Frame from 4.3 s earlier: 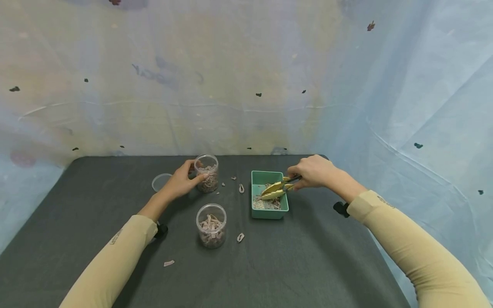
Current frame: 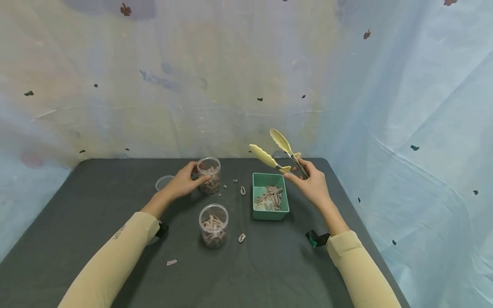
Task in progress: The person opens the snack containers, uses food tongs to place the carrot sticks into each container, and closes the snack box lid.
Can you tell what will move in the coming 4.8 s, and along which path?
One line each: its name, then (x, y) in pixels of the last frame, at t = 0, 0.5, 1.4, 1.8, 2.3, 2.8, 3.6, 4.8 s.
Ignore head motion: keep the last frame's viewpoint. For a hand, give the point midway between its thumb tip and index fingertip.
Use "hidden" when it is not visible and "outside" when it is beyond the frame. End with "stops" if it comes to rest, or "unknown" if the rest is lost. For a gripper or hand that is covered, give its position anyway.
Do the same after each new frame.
yellow food tongs: (287, 161) (315, 181) (317, 198) (318, 199) (316, 197) (319, 201) stops
clear round plastic lid: hidden hidden (152, 234) (152, 234) (152, 234) (152, 234) (149, 229) (156, 221)
left hand: (203, 170) (203, 171) (202, 170) (202, 171) (197, 167) (175, 174) (146, 228) (152, 226)
right hand: (288, 167) (316, 186) (320, 202) (321, 205) (316, 187) (271, 189) (219, 221) (216, 224)

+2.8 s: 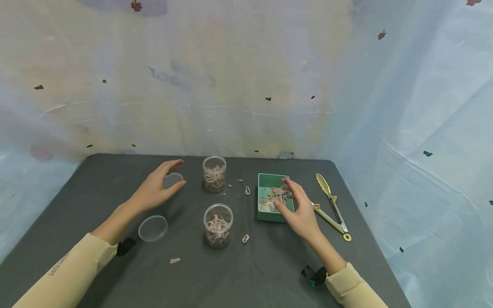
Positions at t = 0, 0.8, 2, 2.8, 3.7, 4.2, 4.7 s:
clear round plastic lid: (153, 228) (153, 227) (161, 219) (204, 207) (218, 215) stops
left hand: (180, 173) (151, 226) (156, 223) (199, 212) (214, 220) stops
right hand: (277, 191) (223, 221) stops

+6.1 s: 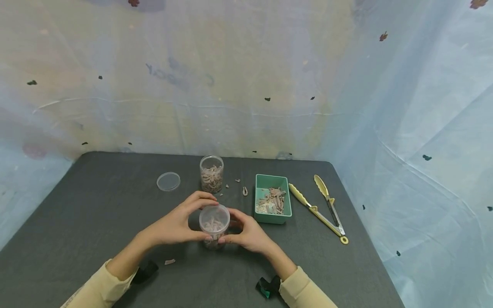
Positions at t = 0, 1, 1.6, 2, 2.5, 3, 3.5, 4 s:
left hand: (212, 222) (212, 221) (216, 223) (214, 222) (212, 222) (212, 222) (211, 222) (203, 203)
right hand: (216, 225) (216, 225) (216, 225) (216, 224) (216, 224) (215, 225) (215, 225) (225, 209)

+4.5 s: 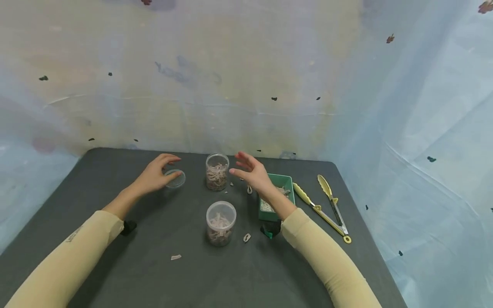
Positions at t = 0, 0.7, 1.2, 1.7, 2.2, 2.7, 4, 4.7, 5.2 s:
clear round plastic lid: (175, 179) (174, 179) (174, 176) (189, 156) (213, 158) (218, 160) stops
left hand: (176, 167) (174, 180) (172, 176) (187, 156) (210, 159) stops
right hand: (232, 161) (219, 167) (216, 169) stops

